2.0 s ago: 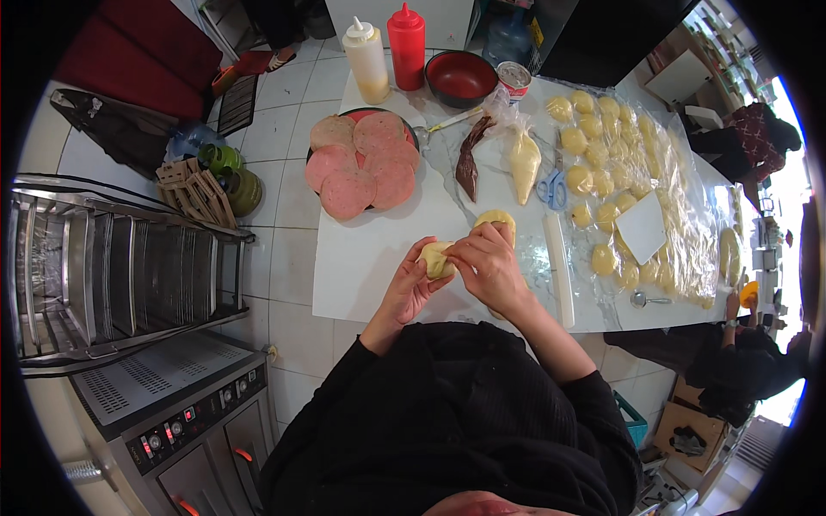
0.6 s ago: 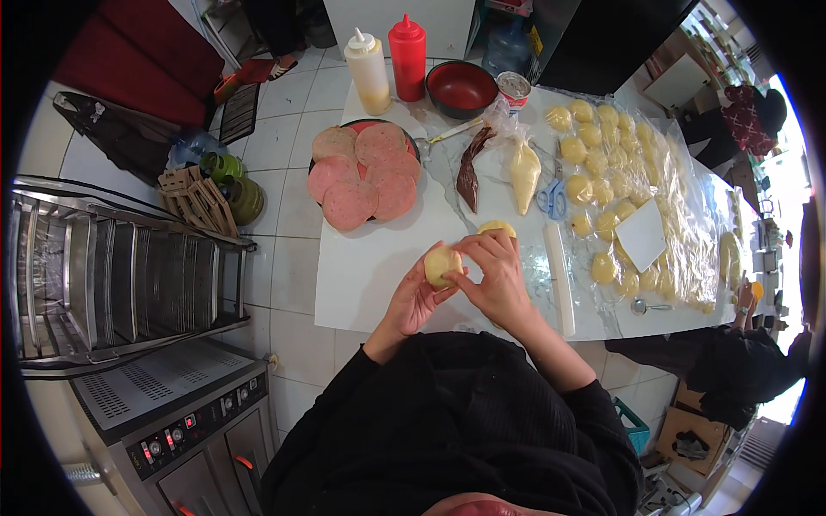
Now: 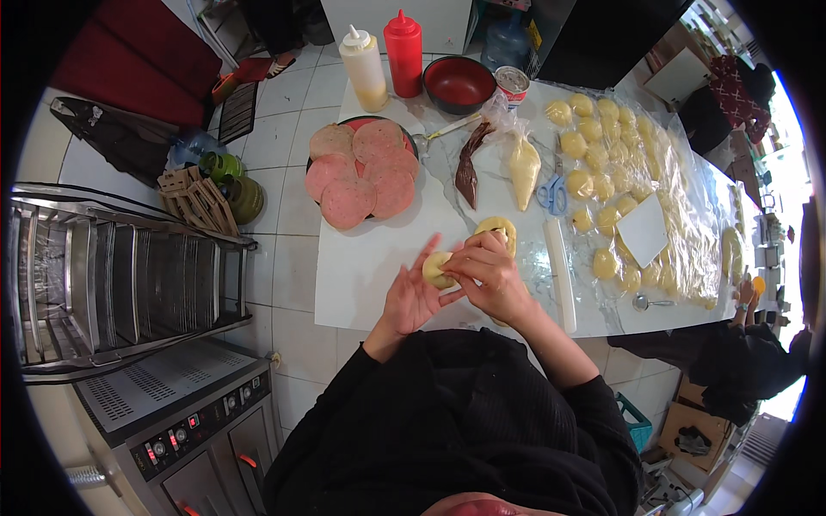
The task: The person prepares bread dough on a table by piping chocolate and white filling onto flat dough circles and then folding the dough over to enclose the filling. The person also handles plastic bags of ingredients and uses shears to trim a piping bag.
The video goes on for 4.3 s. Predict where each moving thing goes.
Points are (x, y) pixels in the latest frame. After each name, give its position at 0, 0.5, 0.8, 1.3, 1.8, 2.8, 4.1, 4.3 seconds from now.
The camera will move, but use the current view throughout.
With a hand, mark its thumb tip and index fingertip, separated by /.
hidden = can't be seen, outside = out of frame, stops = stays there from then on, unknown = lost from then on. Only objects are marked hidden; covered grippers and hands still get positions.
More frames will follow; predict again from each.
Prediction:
left hand: (417, 270)/(439, 240) (427, 274)/(437, 241) (435, 278)/(439, 239) (424, 262)/(444, 240) (421, 257)/(438, 234) (424, 274)/(438, 241) stops

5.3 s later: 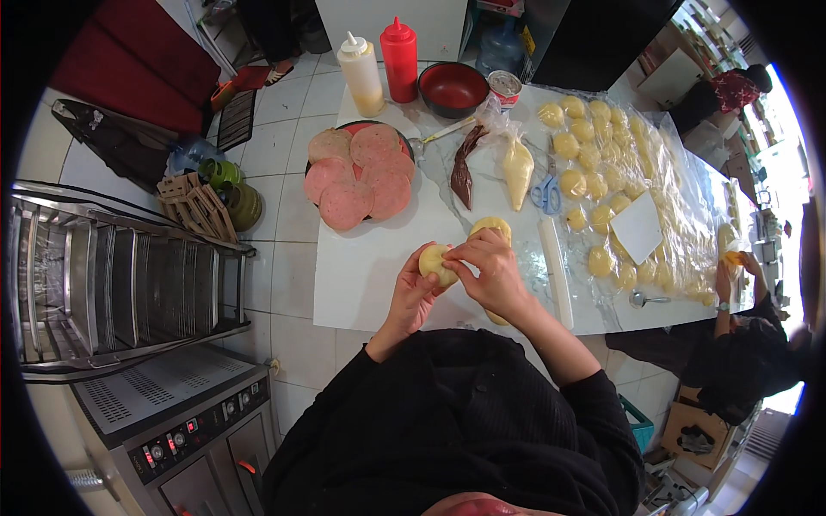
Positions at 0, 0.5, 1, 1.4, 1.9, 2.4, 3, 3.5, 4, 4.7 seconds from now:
filled dough bun: (436, 264) (438, 268) (435, 265) (430, 268) (439, 266) (431, 262) (420, 274) (413, 266) (422, 261) (413, 259)
left hand: (430, 274)/(432, 241) (426, 274)/(433, 245) (419, 272)/(431, 240) (433, 282)/(429, 246) (421, 268)/(433, 242) (420, 268)/(427, 241) (426, 286)/(428, 257) (409, 286)/(407, 248) (428, 282)/(428, 225) (477, 251)/(486, 225)
right hand: (452, 269)/(451, 259) (457, 272)/(453, 261) (450, 263)/(448, 254) (451, 270)/(448, 260) (450, 267)/(446, 260) (448, 269)/(445, 254) (447, 275)/(445, 255) (424, 286)/(424, 250) (467, 273)/(481, 215) (499, 254)/(503, 224)

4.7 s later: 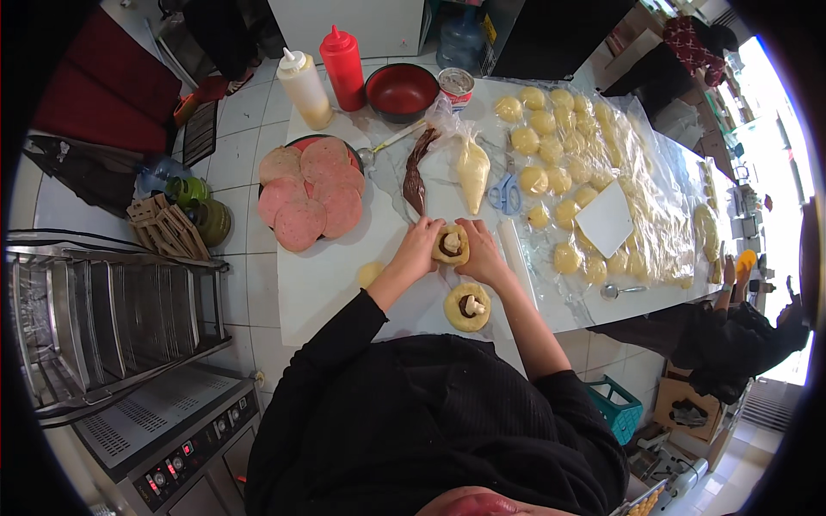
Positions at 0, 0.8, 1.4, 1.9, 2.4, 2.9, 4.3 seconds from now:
filled dough bun: (450, 245) (445, 249) (439, 244) (439, 248) (439, 242) (440, 249) (421, 264)
left hand: (436, 258)/(443, 231) (429, 252)/(431, 235) (432, 255)/(436, 224) (432, 251)/(435, 232) (439, 253)/(440, 240) (431, 254)/(439, 231) (411, 247)/(429, 238)
right hand: (459, 259)/(461, 229) (463, 242)/(460, 231) (453, 263)/(445, 233) (449, 262)/(441, 239) (451, 250)/(447, 241) (450, 258)/(447, 248) (447, 262)/(445, 246)

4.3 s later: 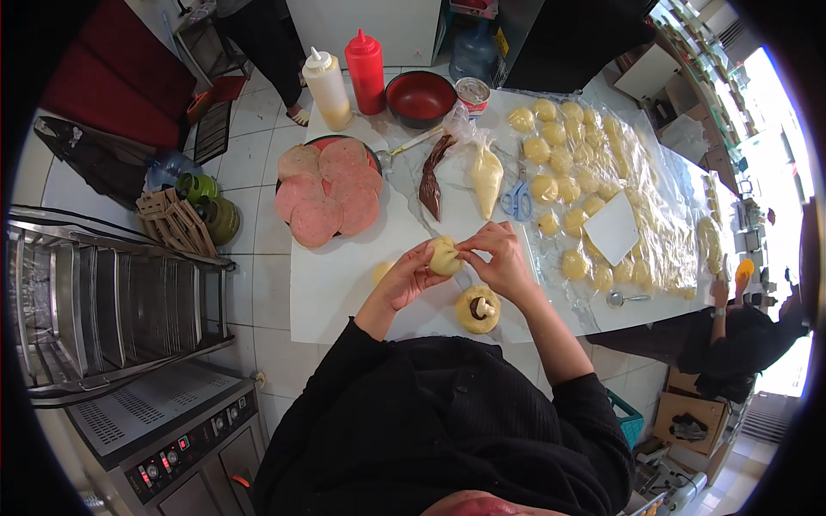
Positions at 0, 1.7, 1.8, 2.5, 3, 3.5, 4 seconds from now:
filled dough bun: (443, 257) (441, 278) (443, 278) (441, 279) (442, 272) (436, 282) (444, 270)
left hand: (427, 246)/(445, 239) (441, 291)/(441, 250) (428, 275)/(443, 247) (421, 274)/(436, 248) (424, 278)/(437, 245) (423, 285)/(436, 252) (421, 269)/(433, 239)
right hand: (462, 261)/(461, 245) (460, 279)/(459, 267) (458, 281)/(457, 267) (459, 282)/(459, 269) (455, 286)/(454, 274) (459, 289)/(455, 278) (465, 277)/(464, 265)

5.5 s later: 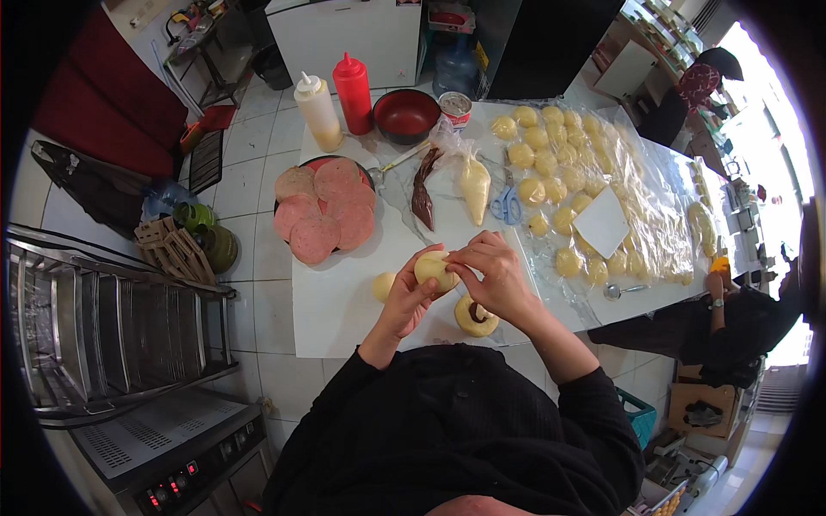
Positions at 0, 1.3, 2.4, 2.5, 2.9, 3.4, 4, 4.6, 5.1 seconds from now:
left hand: (433, 279)/(439, 247) (411, 266)/(427, 243) (425, 277)/(422, 243) (427, 279)/(424, 245) (423, 269)/(429, 239) (418, 271)/(424, 239) (430, 274)/(430, 248) (419, 272)/(422, 243) (445, 280)/(455, 240)

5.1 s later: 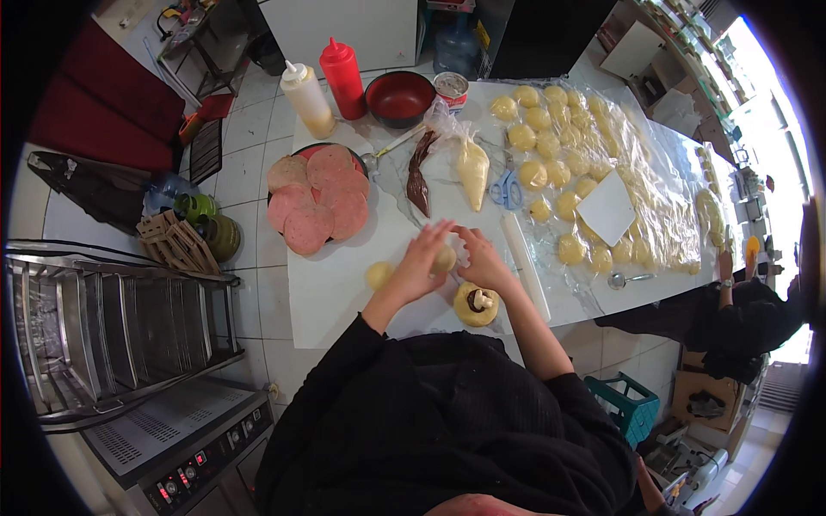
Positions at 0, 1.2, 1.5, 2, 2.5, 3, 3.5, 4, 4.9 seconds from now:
filled dough bun: (444, 258) (454, 234) stops
left hand: (443, 269)/(453, 228) (445, 309)/(453, 267) (463, 316)/(473, 278) (465, 314)/(476, 285) (453, 300)/(465, 279) (458, 302)/(465, 276) (466, 306)/(474, 284) (464, 305)/(470, 292) (465, 290)/(466, 277)
right hand: (459, 269)/(453, 230) (492, 311)/(493, 258) (481, 319)/(490, 280) (487, 316)/(490, 290) (490, 287)/(486, 283) (494, 300)/(487, 275) (479, 305)/(478, 285) (486, 290)/(483, 278) (480, 296)/(475, 288)

